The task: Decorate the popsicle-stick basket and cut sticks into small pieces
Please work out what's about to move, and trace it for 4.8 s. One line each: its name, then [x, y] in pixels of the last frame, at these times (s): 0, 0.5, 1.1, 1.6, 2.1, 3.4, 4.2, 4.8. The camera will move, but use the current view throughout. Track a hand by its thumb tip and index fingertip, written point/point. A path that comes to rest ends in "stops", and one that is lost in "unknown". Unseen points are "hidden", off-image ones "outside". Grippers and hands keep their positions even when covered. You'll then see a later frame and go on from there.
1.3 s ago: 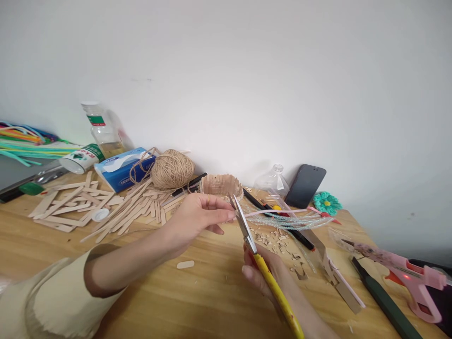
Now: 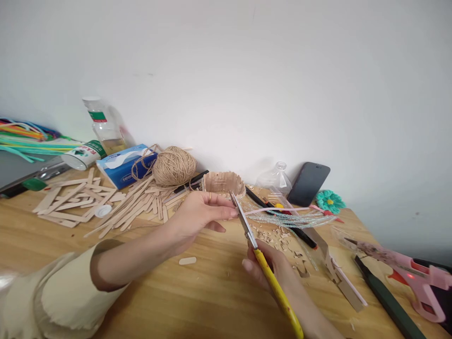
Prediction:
scissors with yellow and red handles: [255, 247] [256, 245] [257, 246] [256, 247] [257, 248] [258, 249] [258, 254] [270, 247]
small piece of popsicle stick: [239, 212] [238, 210] [239, 209] [239, 211] [240, 213] [243, 217] [244, 222] [246, 219]
left hand: [241, 211]/[237, 211] [241, 210]/[235, 210] [240, 209]/[235, 207] [239, 211]/[236, 209] [240, 216]/[240, 216] [244, 221]/[243, 223] [245, 225]/[245, 227] [246, 221]/[248, 224]
right hand: [235, 257]/[255, 267] [238, 255]/[253, 265] [238, 259]/[252, 266] [239, 256]/[252, 268] [240, 258]/[255, 271] [248, 265]/[250, 271] [240, 260]/[256, 274] [260, 261]/[261, 276]

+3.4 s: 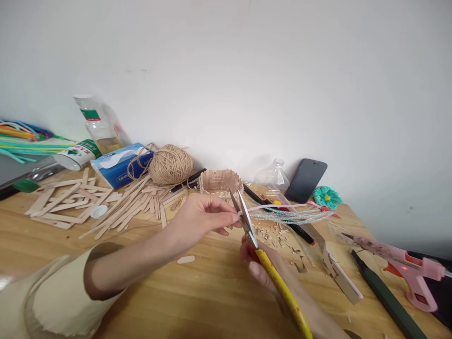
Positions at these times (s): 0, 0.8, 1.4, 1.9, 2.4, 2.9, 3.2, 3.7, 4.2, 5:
scissors with yellow and red handles: [256, 247] [256, 251] [267, 244] [257, 251] [257, 252] [259, 252] [259, 250] [258, 251] [257, 246] [258, 251]
left hand: [241, 219]/[241, 221] [242, 222]/[243, 225] [243, 219]/[246, 222] [240, 221]/[238, 225] [238, 222]/[233, 227] [244, 228]/[238, 224] [244, 222]/[240, 219] [246, 219]/[239, 218] [240, 209]/[238, 211] [239, 211]/[234, 213]
right hand: [245, 262]/[248, 268] [238, 258]/[254, 271] [258, 258]/[259, 273] [251, 270]/[250, 276] [248, 270]/[253, 277] [249, 266]/[256, 270] [246, 266]/[258, 272] [241, 262]/[258, 269] [246, 259]/[256, 271] [251, 268]/[258, 278]

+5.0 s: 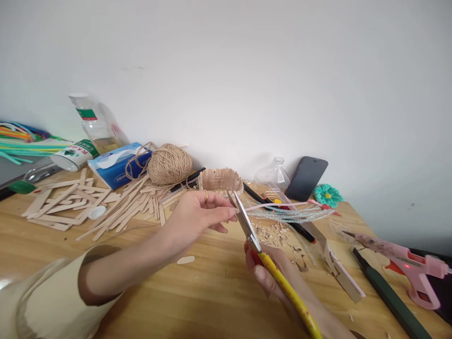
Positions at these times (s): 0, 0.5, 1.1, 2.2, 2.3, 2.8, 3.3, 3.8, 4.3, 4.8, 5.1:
right hand: [251, 268]/[259, 278] [246, 268]/[253, 273] [245, 267]/[251, 273] [245, 270]/[256, 274] [244, 268]/[256, 275] [246, 269]/[257, 276] [245, 270]/[257, 275] [242, 268]/[259, 276] [237, 268]/[264, 274] [259, 264]/[263, 277] [255, 267]/[261, 280]

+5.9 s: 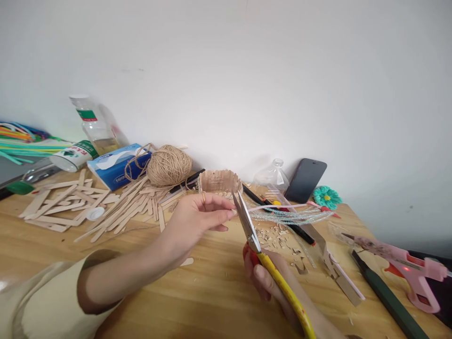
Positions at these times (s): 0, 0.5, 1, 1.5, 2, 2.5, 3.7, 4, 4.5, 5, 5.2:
scissors with yellow and red handles: [258, 251] [258, 253] [258, 254] [257, 253] [257, 254] [257, 253] [257, 248] [256, 250] [260, 250] [269, 238] [268, 239]
right hand: [256, 267]/[258, 285] [252, 265]/[254, 281] [253, 268]/[256, 280] [249, 266]/[253, 276] [249, 270]/[258, 277] [241, 263]/[258, 274] [249, 261]/[254, 274] [247, 263]/[253, 276] [239, 259]/[259, 268] [259, 242]/[277, 243] [257, 244]/[277, 244]

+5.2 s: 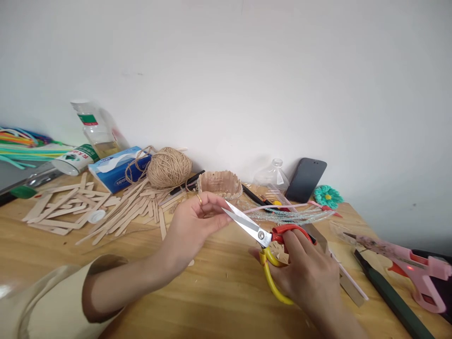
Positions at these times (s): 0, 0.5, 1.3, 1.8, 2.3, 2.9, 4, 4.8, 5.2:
scissors with yellow and red handles: [268, 239] [268, 241] [270, 242] [265, 256] [265, 257] [265, 256] [256, 248] [276, 233] [284, 232]
small piece of popsicle stick: [234, 214] [233, 214] [232, 214] [233, 215] [233, 217] [232, 218] [226, 212] [223, 246] [222, 263]
left hand: [235, 214]/[229, 209] [234, 215]/[217, 213] [231, 214]/[211, 216] [234, 214]/[218, 210] [233, 215]/[216, 212] [233, 216]/[217, 210] [227, 218]/[225, 209] [221, 257]/[229, 267] [215, 246]/[222, 253]
right hand: [257, 244]/[277, 244] [255, 248]/[277, 247] [259, 246]/[284, 261] [265, 277]/[270, 282] [247, 280]/[271, 283] [247, 277]/[272, 280] [247, 254]/[266, 264] [261, 238]/[285, 254] [268, 237]/[288, 254]

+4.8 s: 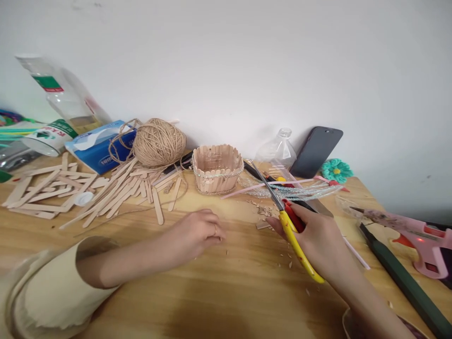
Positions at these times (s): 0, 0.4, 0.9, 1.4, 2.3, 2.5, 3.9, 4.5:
scissors with yellow and red handles: [282, 210] [291, 209] [295, 208] [328, 202] [349, 208] [355, 212] [310, 246] [314, 245]
small piece of popsicle stick: [226, 223] [227, 237] stops
left hand: [221, 235]/[230, 245] [215, 225]/[223, 231] [217, 232]/[223, 234] [220, 237]/[221, 241] [236, 233]/[240, 240] [237, 220]/[241, 227] [253, 201]/[256, 209] [269, 213]/[265, 212]
right hand: [265, 216]/[290, 231] [273, 215]/[294, 231] [276, 215]/[297, 232] [298, 207]/[318, 227] [321, 213]/[335, 234] [324, 215]/[337, 234] [322, 266]/[319, 245] [312, 241]/[308, 237]

